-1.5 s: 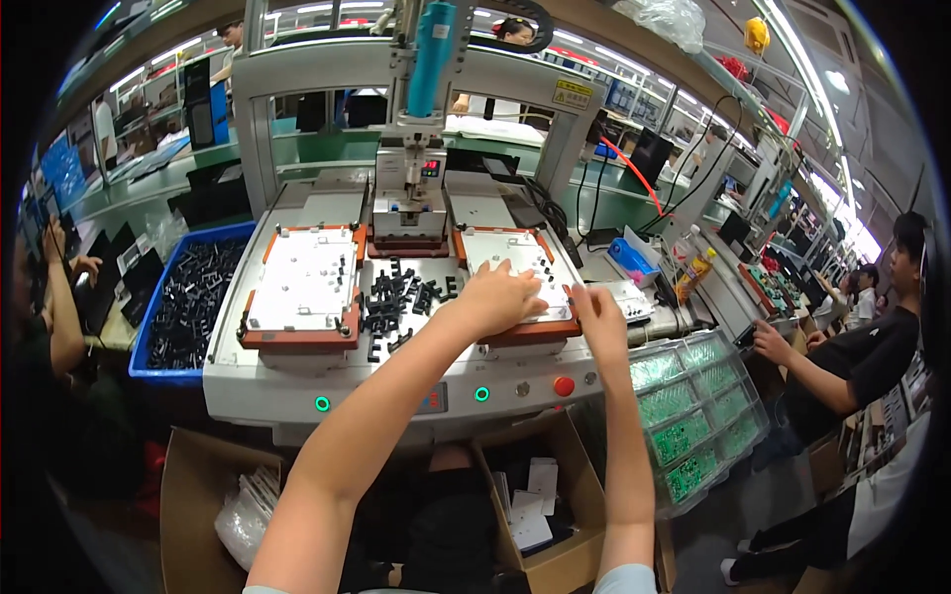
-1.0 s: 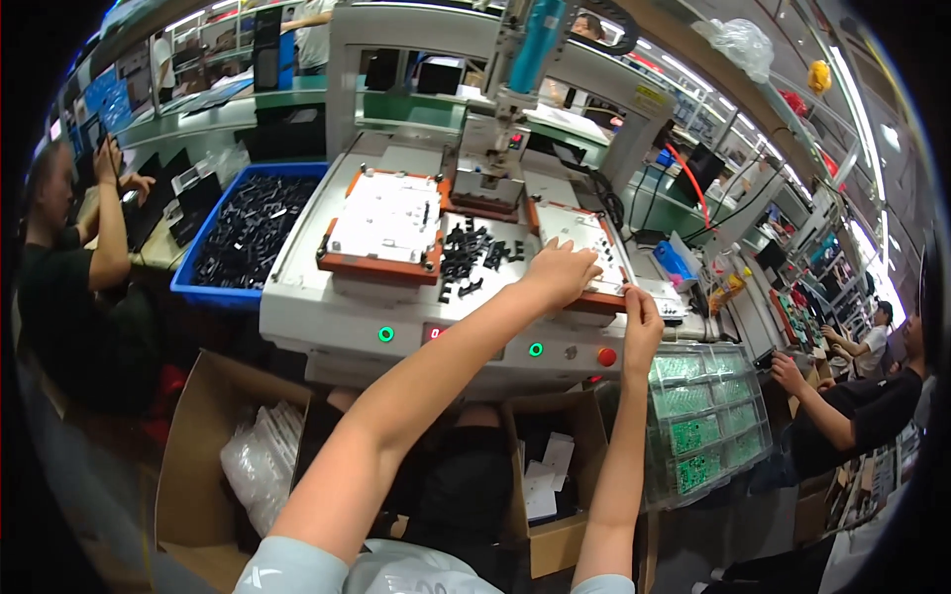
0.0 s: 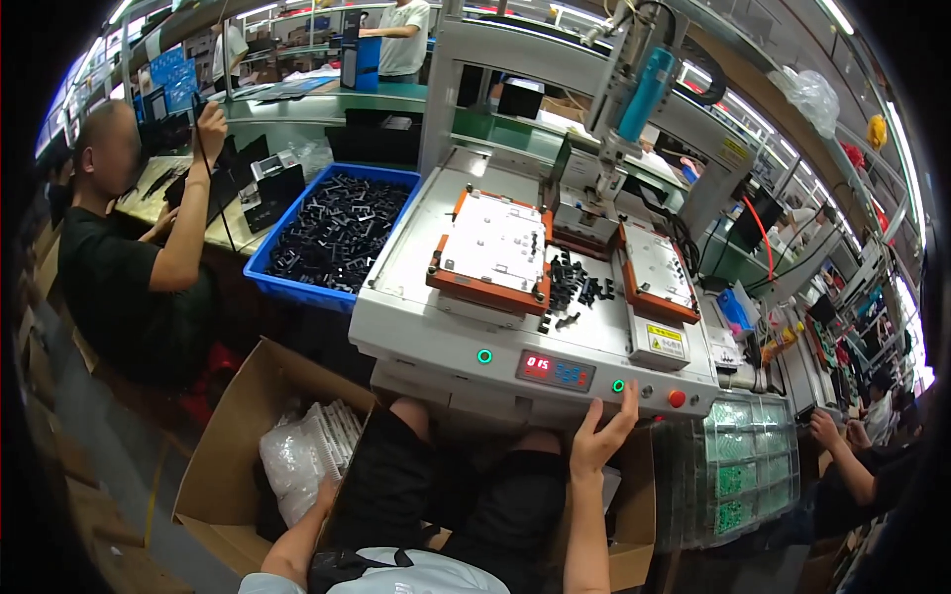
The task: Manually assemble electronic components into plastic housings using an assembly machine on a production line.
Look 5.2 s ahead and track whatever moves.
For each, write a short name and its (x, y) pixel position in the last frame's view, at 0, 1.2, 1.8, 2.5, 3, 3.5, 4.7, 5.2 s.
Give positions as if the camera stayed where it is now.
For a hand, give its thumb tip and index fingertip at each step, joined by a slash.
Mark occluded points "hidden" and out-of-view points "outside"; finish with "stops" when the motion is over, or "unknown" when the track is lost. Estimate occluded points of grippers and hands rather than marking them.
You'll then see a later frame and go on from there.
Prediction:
white plastic housing: (495, 242) (493, 242) (501, 227) (746, 357) (729, 351) (714, 349) stops
white plastic housing: hidden hidden hidden hidden (281, 449) (403, 461) (461, 497) (475, 491)
small black plastic insert: hidden hidden hidden hidden hidden hidden (589, 389) (566, 450)
left hand: (348, 477)/(334, 466) (339, 456)/(326, 458) (338, 456)/(322, 443) (300, 464)/(293, 449) (279, 469)/(275, 452) (388, 498)/(395, 464) (435, 502)/(461, 497) (450, 496)/(479, 492)
right hand: (604, 400)/(625, 384) (542, 277)/(547, 270) (528, 224)/(545, 225) (751, 371)/(745, 371) (735, 362)/(734, 363) (641, 480)/(639, 473) (602, 380)/(581, 369) (564, 459)/(557, 444)

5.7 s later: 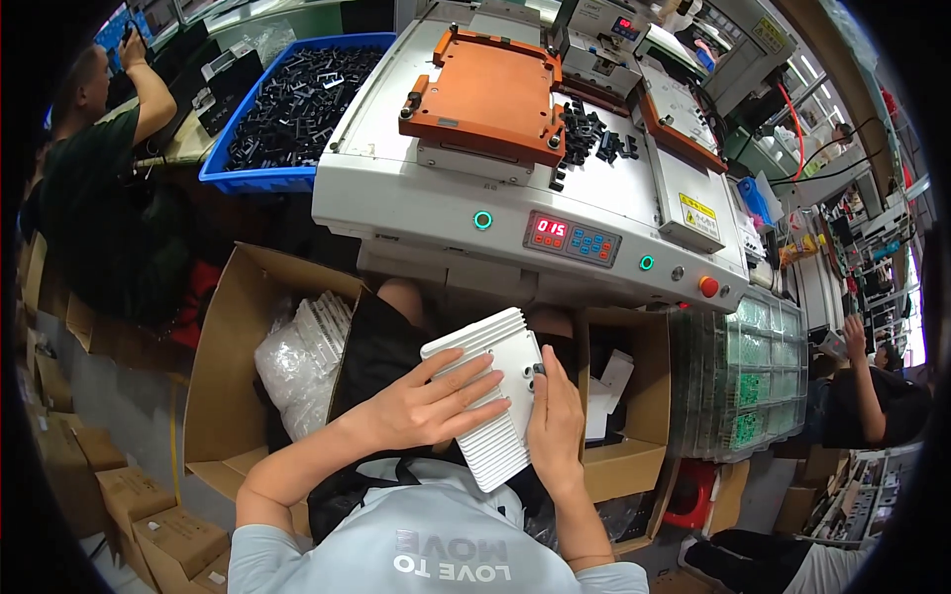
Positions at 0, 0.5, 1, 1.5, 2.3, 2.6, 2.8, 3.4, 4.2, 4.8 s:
white plastic housing: (487, 396) (491, 404) (474, 384) (465, 387) (477, 373) (451, 392) (450, 396) (539, 65) (490, 80) (490, 81)
small black plastic insert: (536, 370) (531, 393) (510, 391) (502, 392) hidden hidden hidden hidden hidden hidden
small white cover plate: hidden hidden (604, 419) (598, 414) (507, 373) (482, 402) (483, 418) hidden hidden hidden
left hand: (468, 409)/(502, 402) (445, 373)/(454, 329) (448, 385)/(451, 368) (444, 382)/(449, 370) (459, 384)/(466, 369) (431, 358)/(449, 364) (421, 318)/(473, 346) (594, 120)/(578, 73) (546, 184)/(531, 100) (552, 189)/(533, 101)
right hand: (542, 381)/(552, 350) (532, 388)/(526, 370) (578, 367)/(576, 355) (602, 419)/(611, 412) (497, 392)/(532, 362) (502, 465)/(494, 409) (512, 436)/(512, 408) (604, 57)/(593, 66) (594, 61)/(585, 49) (578, 61)/(556, 57)

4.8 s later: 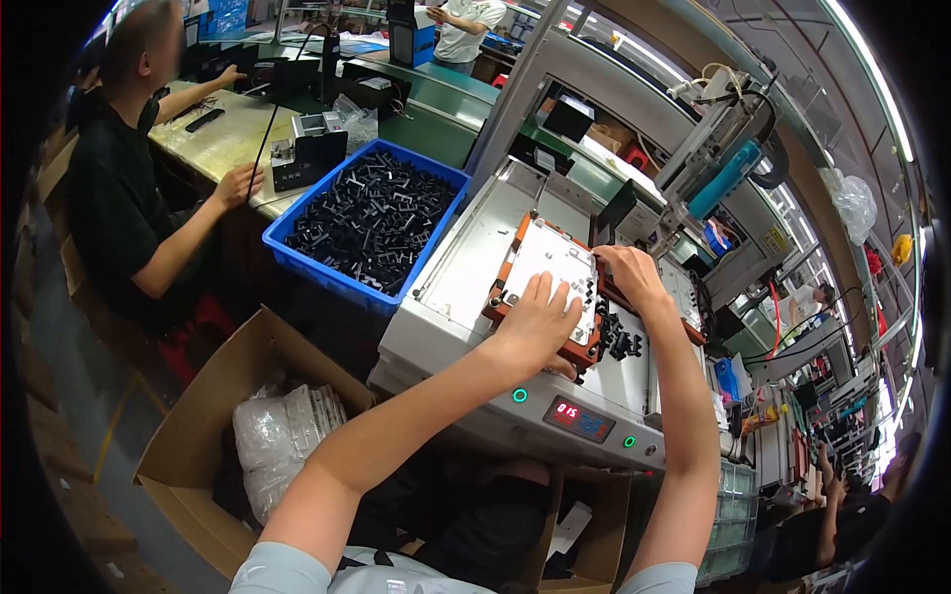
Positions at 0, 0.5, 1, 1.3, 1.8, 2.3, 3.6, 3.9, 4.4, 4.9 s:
white plastic housing: (679, 293) (679, 293) (679, 293) (679, 293) (679, 293) (679, 293) (679, 293) (679, 293) (670, 355) (695, 351)
white plastic housing: (551, 278) (552, 278) (554, 279) (553, 278) (572, 260) stops
left hand: (569, 372)/(575, 298) (568, 369)/(576, 296) (559, 357)/(576, 294) (548, 353)/(572, 299) (370, 411)/(369, 378) (296, 455)/(281, 450) (294, 435)/(300, 439) (305, 450)/(302, 447) (304, 469)/(302, 452) (299, 443)/(310, 452)
right hand: (613, 260)/(597, 252) (605, 257)/(598, 253) (589, 343)/(594, 338) (577, 353)/(592, 334) (473, 412)/(509, 393) (598, 448)/(626, 437) (705, 388)/(700, 392) (697, 328)/(696, 332) (686, 358)/(689, 373) (719, 351)/(705, 360)

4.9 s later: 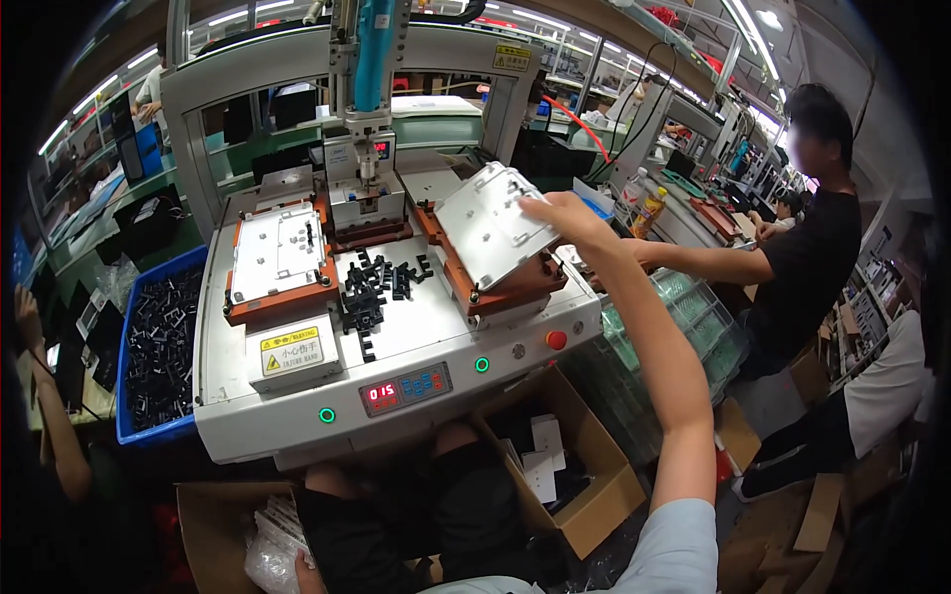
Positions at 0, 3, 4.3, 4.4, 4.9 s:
white plastic housing: hidden (261, 563) (372, 542) (359, 530) (355, 506)
left hand: (304, 551)/(321, 550) outside/(264, 590) (342, 535)/(347, 508) (333, 530)/(332, 503) (341, 525)/(314, 494)
right hand: (523, 201)/(522, 219) (616, 258)/(608, 250) (415, 449)/(402, 427) (409, 418)/(403, 398) (388, 333)/(390, 323)

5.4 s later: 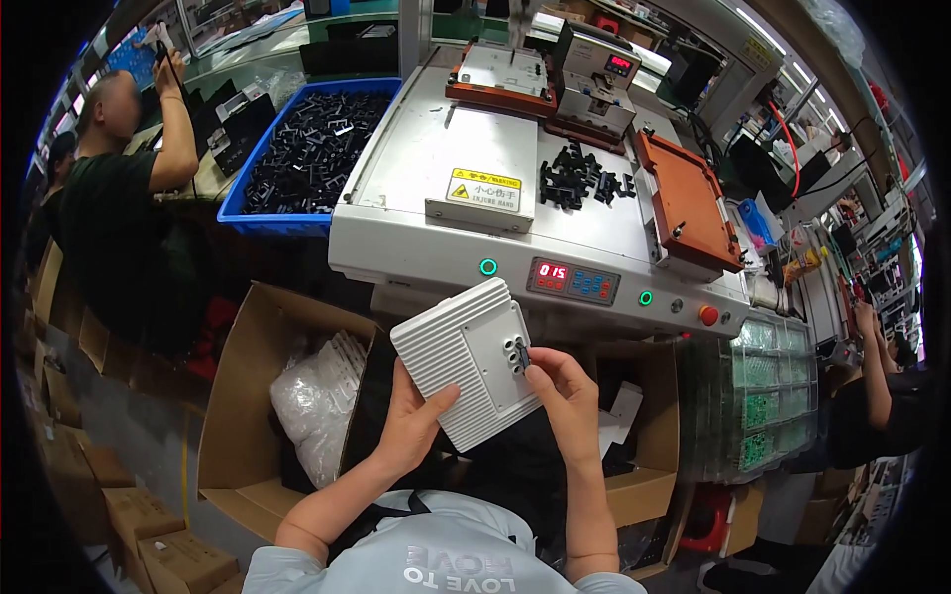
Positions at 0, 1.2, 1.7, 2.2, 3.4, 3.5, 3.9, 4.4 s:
white plastic housing: (468, 364) (510, 430) (513, 438) (507, 434) (511, 443) (524, 433) (539, 455) (519, 419)
small black plastic insert: (523, 355) (530, 434) (522, 437) (531, 464) hidden hidden hidden hidden
small white cover plate: hidden (582, 432) (588, 427) (599, 435) (517, 467) (538, 448) (512, 456) hidden
left hand: (454, 390)/(429, 342) (474, 427)/(473, 397) (468, 429)/(468, 392) (502, 406)/(507, 390) (498, 416)/(509, 399) (504, 408)/(511, 391) (498, 394)/(522, 392) (463, 408)/(468, 400)
right hand: (532, 369)/(530, 353) (591, 422)/(606, 414) (579, 420)/(609, 412) (588, 460)/(606, 397) (518, 508)/(495, 477) (548, 467)/(541, 442) (530, 482)/(539, 460) (550, 424)/(528, 421)

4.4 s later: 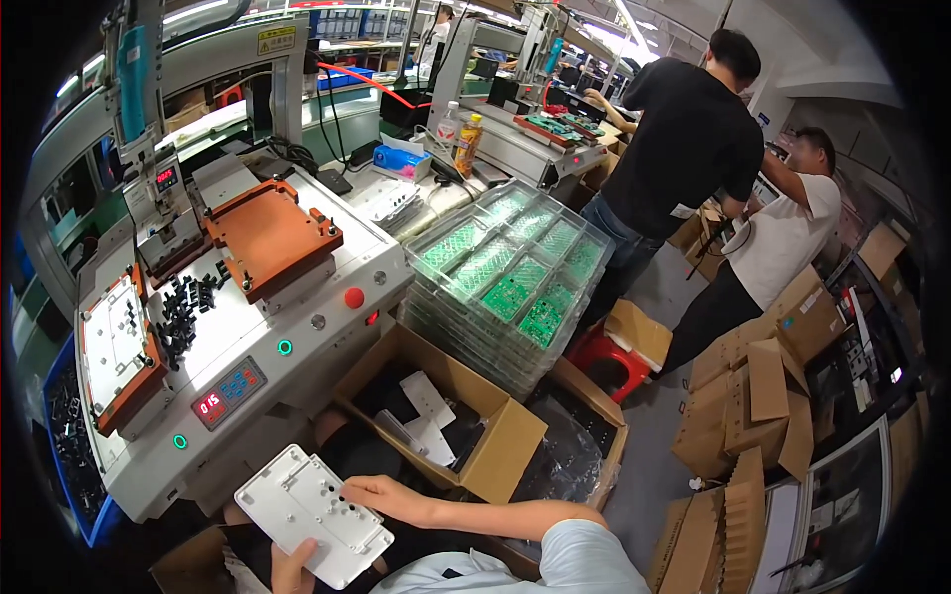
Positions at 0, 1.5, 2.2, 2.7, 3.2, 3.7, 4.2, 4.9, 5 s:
white plastic housing: (314, 514) (260, 228) stops
left hand: (298, 533)/(302, 521) (241, 587)/(235, 575) (251, 583)/(244, 573) (263, 577)/(266, 570) (266, 575)/(267, 573) stops
right hand: (342, 492)/(334, 502) (308, 185)/(319, 198) (313, 197)/(325, 207) (343, 227)/(348, 221) (321, 182)/(316, 183) (297, 178)/(288, 173) (295, 174)/(287, 176) (285, 178)/(282, 179) (290, 174)/(287, 166)

